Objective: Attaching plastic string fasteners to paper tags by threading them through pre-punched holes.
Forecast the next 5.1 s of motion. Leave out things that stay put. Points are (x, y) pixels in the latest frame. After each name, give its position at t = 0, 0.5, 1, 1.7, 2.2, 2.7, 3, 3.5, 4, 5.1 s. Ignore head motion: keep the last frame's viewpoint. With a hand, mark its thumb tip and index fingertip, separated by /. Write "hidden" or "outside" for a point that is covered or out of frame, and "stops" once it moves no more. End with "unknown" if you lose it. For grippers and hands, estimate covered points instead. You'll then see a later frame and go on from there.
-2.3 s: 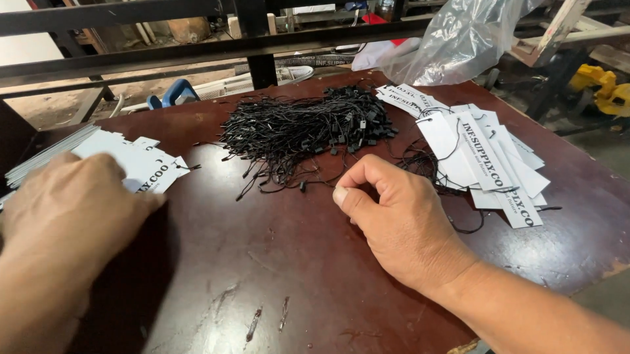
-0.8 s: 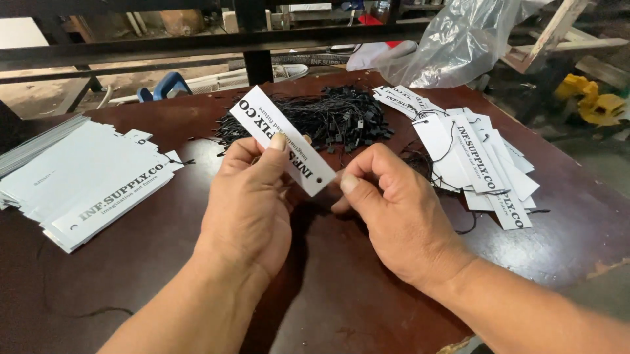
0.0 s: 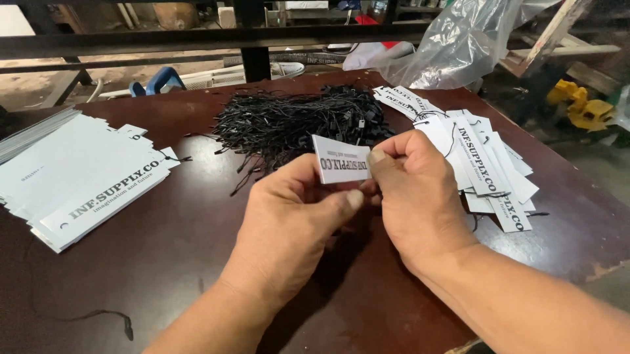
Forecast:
white printed paper tag: (343, 161) (328, 228) (333, 207) (384, 220) (385, 229) (378, 233) (368, 215) (390, 188) (404, 181) (485, 164)
black string fastener: hidden hidden (355, 170) hidden hidden (345, 174) (336, 172) (384, 144) (404, 142) (468, 149)
left hand: (360, 197)/(365, 173) (348, 184)/(355, 183) (340, 170)/(354, 165) (337, 174)/(358, 177) (340, 181)/(340, 197) (335, 182)/(335, 199) (313, 168)/(315, 181) (247, 148)/(245, 156) (292, 162)/(279, 174) (276, 174)/(279, 174)
right hand: (372, 153)/(373, 161) (364, 173)/(366, 181) (363, 173)/(366, 180) (357, 170)/(354, 182) (359, 178)/(346, 194) (352, 197)/(338, 193) (360, 182)/(352, 188) (398, 156)/(392, 157) (417, 153)/(416, 143) (343, 197)/(346, 162)

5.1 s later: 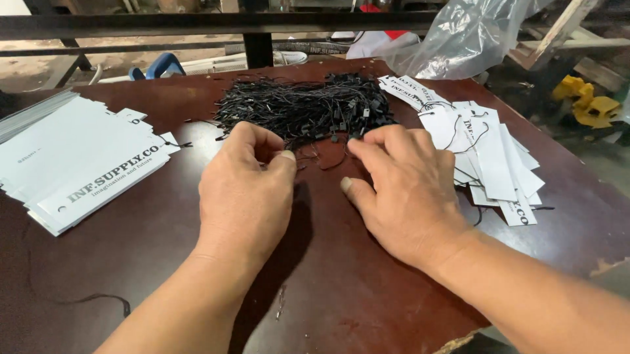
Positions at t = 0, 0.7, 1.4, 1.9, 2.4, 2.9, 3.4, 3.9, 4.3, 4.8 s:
black string fastener: hidden hidden hidden hidden hidden (346, 158) (379, 115) (403, 115) (414, 129) (433, 105)
left hand: (281, 158)/(283, 159) (302, 169)/(308, 171) (299, 168)/(305, 172) (333, 171)/(346, 122) (360, 175)/(370, 156) (312, 134)/(309, 144) (331, 150)/(323, 155) (324, 159)/(326, 164) (298, 136)/(297, 153) (295, 158)/(312, 161)
right hand: (348, 184)/(352, 148) (360, 160)/(360, 151) (376, 133)/(381, 148) (372, 151)/(370, 141) (381, 169)/(377, 155) (363, 173)/(364, 171) (389, 121)/(381, 127) (416, 93)/(415, 82) (416, 118)/(421, 104) (468, 88)/(470, 74)

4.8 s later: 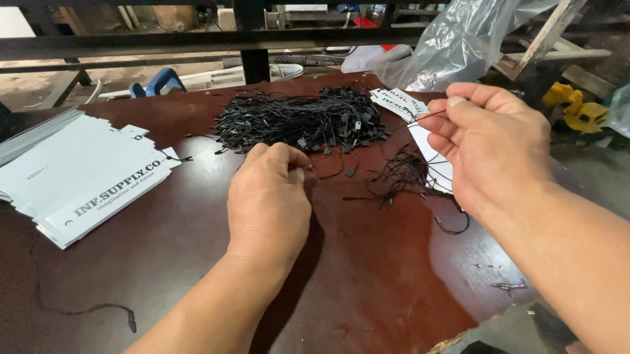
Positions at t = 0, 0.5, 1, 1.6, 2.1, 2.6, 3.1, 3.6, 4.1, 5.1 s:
black string fastener: (418, 119) (344, 177) (333, 187) (355, 194) (357, 196) (352, 184) (351, 184) (352, 183) (351, 184) (356, 187)
left hand: (290, 170)/(307, 173) (321, 182)/(340, 172) (335, 193)/(342, 166) (354, 190)/(349, 158) (356, 188)/(343, 143) (347, 189)/(347, 185) (339, 186)/(349, 180) (341, 188)/(348, 190) (342, 177)/(342, 189) (363, 195)/(359, 194)
right hand: (450, 103)/(451, 91) (372, 185)/(359, 165) (355, 199)/(343, 185) (355, 199)/(361, 206) (352, 213)/(346, 223) (356, 190)/(357, 201) (356, 193)/(357, 200) (359, 188)/(359, 201) (365, 185)/(363, 195) (368, 183)/(365, 195)

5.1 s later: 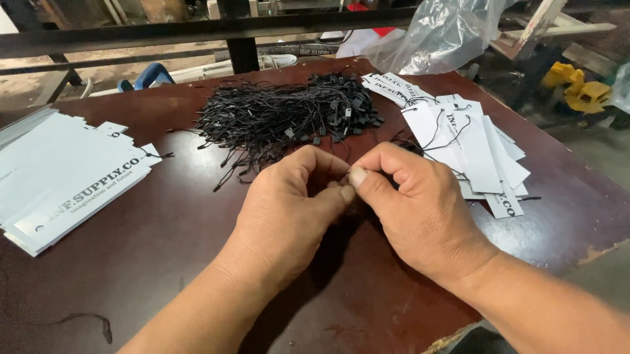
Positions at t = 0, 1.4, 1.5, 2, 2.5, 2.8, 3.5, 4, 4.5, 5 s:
white printed paper tag: (87, 201) (87, 201) (86, 187) (36, 134) (322, 185) (338, 158) (270, 167) (293, 194) (303, 205) (310, 208)
black string fastener: (346, 179) (333, 200) (333, 201) (333, 200) (348, 213) (356, 212) (339, 205) (330, 216) (331, 218) (332, 209)
left hand: (354, 187)/(350, 186) (134, 187)/(84, 182) (104, 195)/(66, 194) (27, 86)/(30, 118) (315, 179)/(325, 165) (333, 151)/(322, 133) (266, 125)/(251, 111) (311, 148)/(312, 147) (318, 160)/(324, 159) (320, 167)/(323, 161)
right hand: (359, 174)/(356, 187) (357, 176)/(363, 189) (356, 175)/(361, 189) (358, 175)/(364, 189) (342, 189)/(352, 194) (374, 157)/(375, 171) (359, 159)/(362, 168) (327, 147)/(328, 161) (335, 159)/(338, 176) (334, 161)/(334, 180)

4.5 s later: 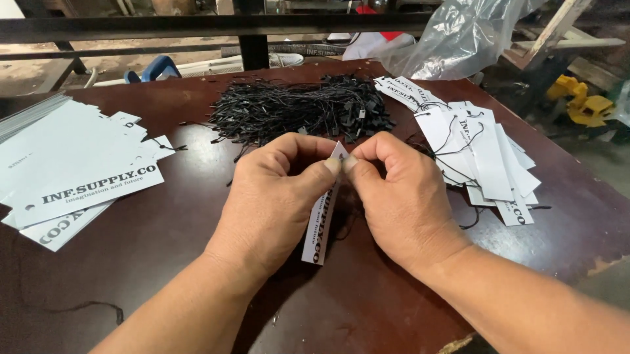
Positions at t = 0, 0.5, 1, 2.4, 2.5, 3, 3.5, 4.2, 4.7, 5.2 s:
white printed paper tag: (324, 205) (329, 207) (369, 220) (305, 230) (305, 231) (365, 175) (481, 130) (471, 126) stops
black string fastener: (344, 218) (346, 209) (337, 174) (254, 226) (256, 226) (324, 163) (449, 137) (450, 125) stops
left hand: (336, 161)/(341, 159) (336, 167)/(340, 162) (334, 165)/(325, 179) (230, 115)/(227, 119) (231, 116)/(229, 123) (263, 116)/(250, 123) (317, 144)/(323, 162) (270, 148)/(282, 146) (268, 147)/(279, 147) (302, 165)/(309, 153)
right hand: (350, 160)/(353, 177) (349, 162)/(349, 180) (344, 164)/(335, 185) (323, 255)/(340, 225) (327, 241)/(340, 226) (375, 193)/(377, 174) (491, 126)/(489, 108) (361, 171)/(351, 159) (362, 170)/(364, 181) (376, 152)/(381, 162)

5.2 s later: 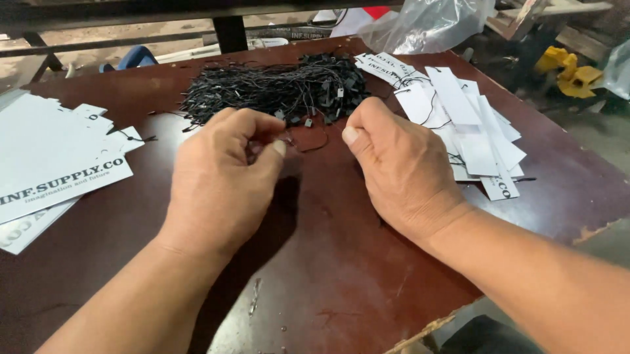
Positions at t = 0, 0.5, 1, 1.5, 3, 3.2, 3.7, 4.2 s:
white printed paper tag: (54, 187) (54, 187) (54, 187) (54, 187) (54, 187) (56, 182) (62, 169) (48, 169)
black string fastener: hidden (322, 164) (372, 152) (322, 205) (322, 191) stops
left hand: (275, 147)/(282, 134) (302, 158)/(303, 157) (230, 118)/(241, 125) (305, 141)/(299, 138) (304, 154)/(295, 132) (149, 147)/(134, 122) (48, 199)/(5, 181) outside
right hand: (353, 129)/(360, 139) (349, 154)/(350, 170) (388, 123)/(384, 111) (330, 163)/(313, 122) (313, 161)/(314, 168) (330, 149)/(330, 162) (330, 140)/(335, 157) (329, 142)/(331, 158)

